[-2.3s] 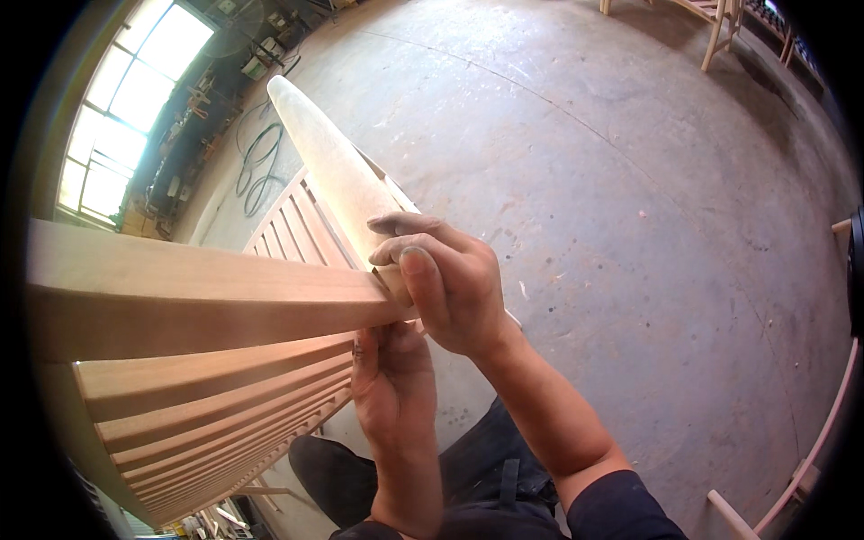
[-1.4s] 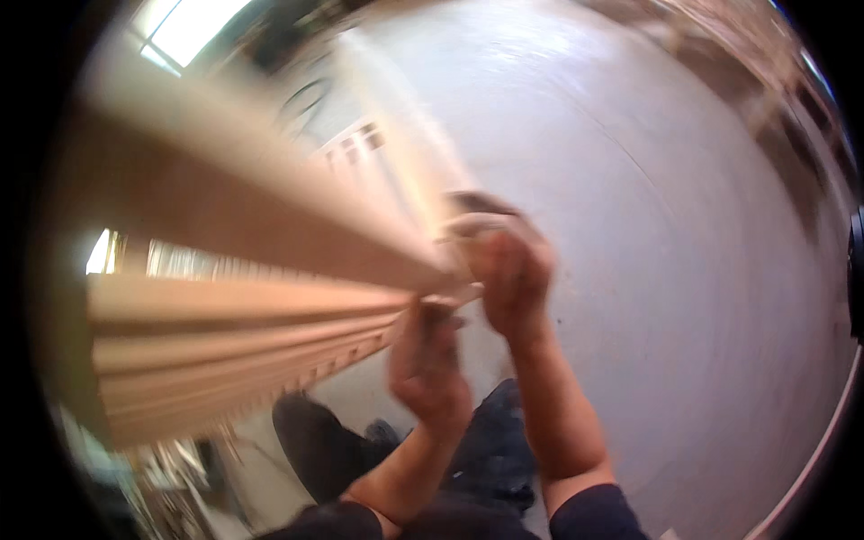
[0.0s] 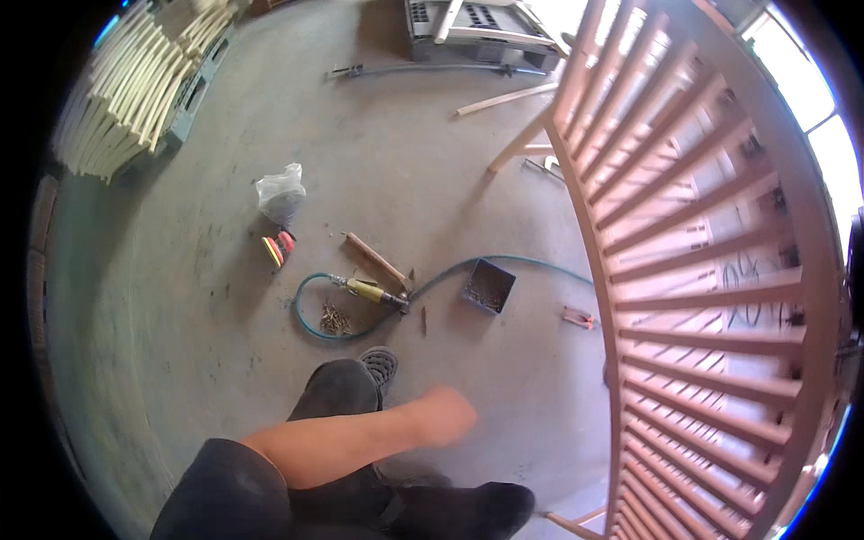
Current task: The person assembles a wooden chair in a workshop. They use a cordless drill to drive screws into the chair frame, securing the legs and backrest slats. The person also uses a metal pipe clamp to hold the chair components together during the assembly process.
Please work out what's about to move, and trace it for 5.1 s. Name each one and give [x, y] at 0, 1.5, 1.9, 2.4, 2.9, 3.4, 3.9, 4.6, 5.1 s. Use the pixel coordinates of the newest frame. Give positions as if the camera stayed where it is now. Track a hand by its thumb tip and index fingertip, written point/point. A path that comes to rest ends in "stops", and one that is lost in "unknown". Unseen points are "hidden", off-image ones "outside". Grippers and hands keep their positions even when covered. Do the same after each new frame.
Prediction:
long grey metal pipe clamp: [439, 67] [439, 67] [439, 67] [465, 71] [482, 1] hidden hidden hidden hidden
left hand: [456, 436]/[462, 420] [355, 53]/[351, 60] [391, 70]/[394, 65] [409, 80]/[401, 80] outside unknown
right hand: [507, 502]/[516, 491] [649, 23]/[645, 60] [713, 4]/[727, 54] unknown

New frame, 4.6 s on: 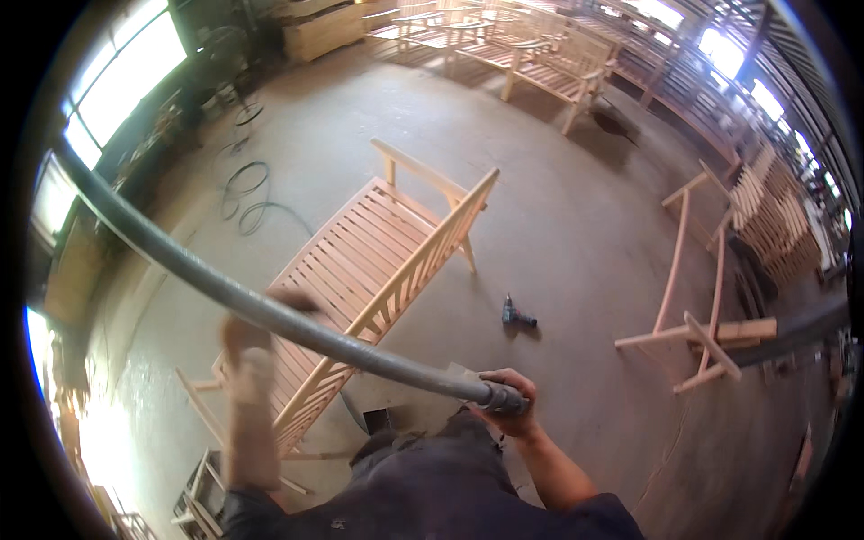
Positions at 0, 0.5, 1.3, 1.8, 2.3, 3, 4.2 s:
long grey metal pipe clamp: [257, 308] [300, 215] [432, 187] [433, 191] [459, 210] [462, 224] [443, 272]
left hand: [224, 308]/[265, 304] [100, 143]/[107, 139] [268, 159]/[277, 162] [275, 143]/[274, 148] [327, 216]/[336, 218] [401, 203]/[398, 210] [422, 232]/[420, 239]
right hand: [473, 402]/[484, 379] [521, 247]/[526, 231] [555, 126]/[551, 123] [537, 126]/[529, 130] [545, 120]/[540, 117] [535, 128]/[531, 127] [489, 194]/[490, 191]

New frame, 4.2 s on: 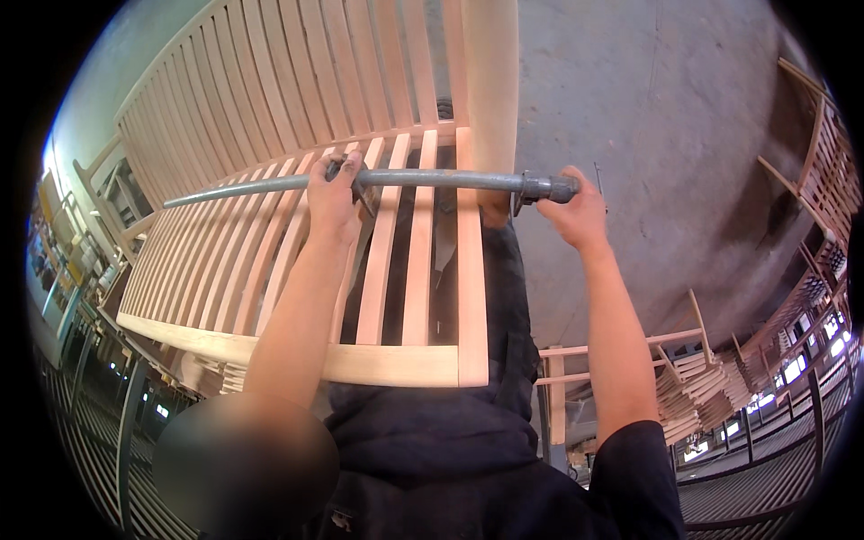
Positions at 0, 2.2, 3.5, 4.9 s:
long grey metal pipe clamp: [378, 177] [394, 187] [388, 179] [381, 176]
left hand: [353, 154]/[344, 157] [362, 159]/[349, 180] [378, 190]/[350, 183] [381, 193]/[347, 181]
right hand: [545, 203]/[562, 191] [535, 195]/[547, 183] [590, 188]/[592, 163] [586, 153]/[577, 156]

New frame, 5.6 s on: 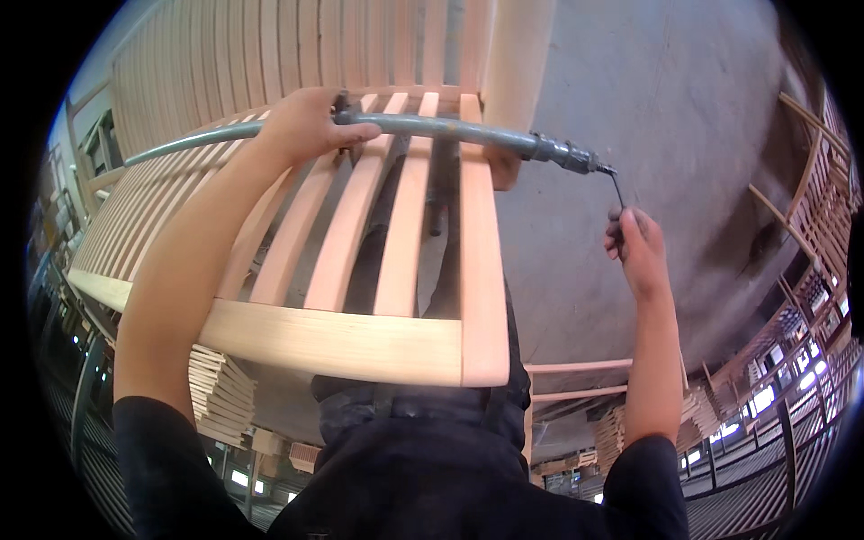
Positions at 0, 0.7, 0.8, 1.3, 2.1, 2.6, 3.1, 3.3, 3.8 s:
left hand: [373, 136]/[337, 121] [395, 142]/[344, 135] [394, 141]/[342, 135] [381, 144]/[343, 125] [382, 141]/[341, 132] [376, 140]/[339, 127] [373, 138]/[339, 127] [365, 137]/[338, 123] [352, 138]/[331, 124]
right hand: [629, 208]/[613, 223] [608, 203]/[608, 205] [602, 192]/[605, 193] [619, 160]/[604, 161] [630, 149]/[622, 145] [600, 164]/[588, 171] [636, 186]/[622, 200] [631, 177]/[624, 177] [608, 131]/[600, 143]

